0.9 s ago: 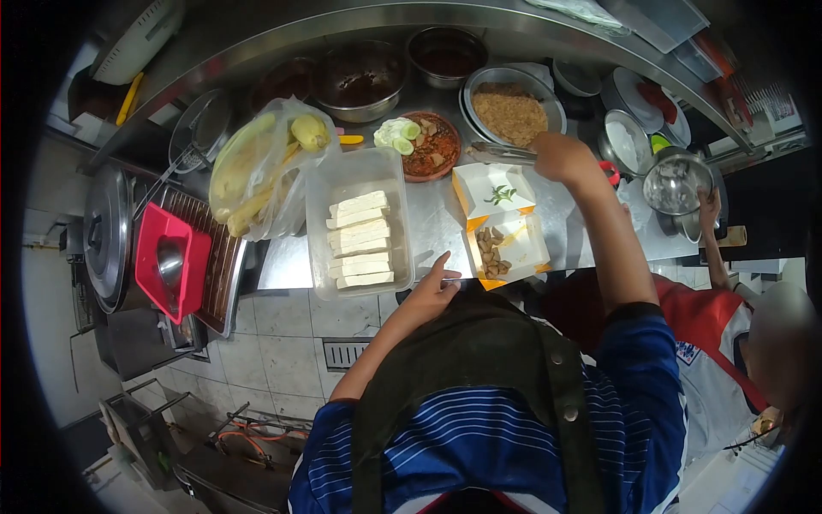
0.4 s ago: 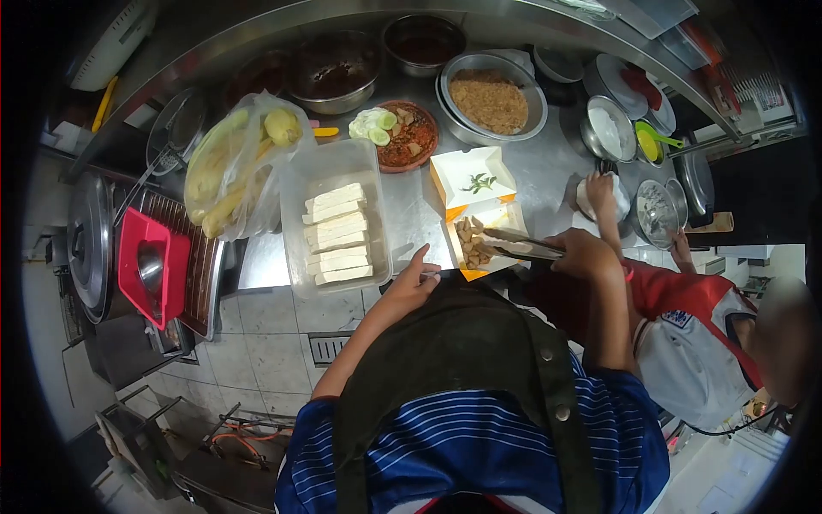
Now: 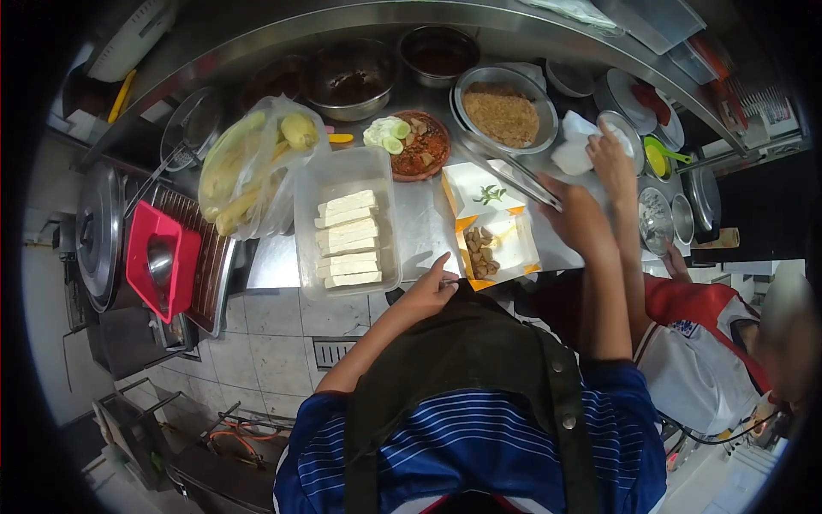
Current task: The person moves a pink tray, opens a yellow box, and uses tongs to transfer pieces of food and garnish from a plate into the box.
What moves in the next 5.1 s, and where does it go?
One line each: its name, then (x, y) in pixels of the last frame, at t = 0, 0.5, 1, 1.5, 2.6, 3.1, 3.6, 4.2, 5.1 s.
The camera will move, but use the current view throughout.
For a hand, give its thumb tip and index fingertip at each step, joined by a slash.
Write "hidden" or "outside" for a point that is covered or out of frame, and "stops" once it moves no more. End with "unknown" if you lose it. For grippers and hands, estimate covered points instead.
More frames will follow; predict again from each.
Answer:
metal tongs with red handle end: (529, 184) (444, 142) (444, 138) (444, 140) (547, 218) (444, 129) (452, 119) (533, 264) (444, 146)
left hand: (454, 287)/(448, 255) (425, 300)/(415, 269) (425, 296)/(417, 265) (424, 297)/(418, 265) (441, 297)/(435, 263) (417, 307)/(408, 275) (422, 301)/(413, 269) (423, 293)/(401, 262) (393, 308)/(380, 282)
right hand: (542, 208)/(542, 179) (467, 148)/(469, 144) (459, 149)/(465, 144) (459, 145)/(461, 141) (570, 248)/(564, 212) (455, 127)/(458, 125) (467, 115)/(469, 113) (558, 272)/(544, 257) (460, 148)/(462, 144)

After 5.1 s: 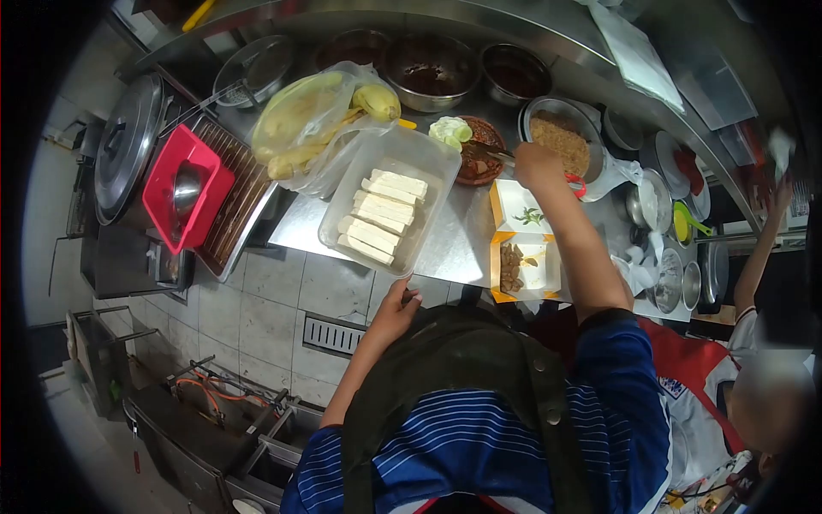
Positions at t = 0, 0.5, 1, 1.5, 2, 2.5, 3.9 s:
metal tongs with red handle end: (509, 159) (521, 165) (525, 160) (576, 263) (576, 220) (529, 171) (581, 273)
left hand: (419, 298)/(412, 270) (435, 296)/(429, 266) (425, 297)/(419, 269) (430, 292)/(425, 265) (444, 289)/(441, 261) (422, 297)/(418, 274) (489, 283)/(485, 253)
right hand: (524, 165)/(525, 162) (537, 173)/(532, 162) (542, 168)/(537, 164) (593, 279)/(585, 260) (594, 248)/(592, 220) (539, 180)/(545, 182) (587, 300)/(589, 281)

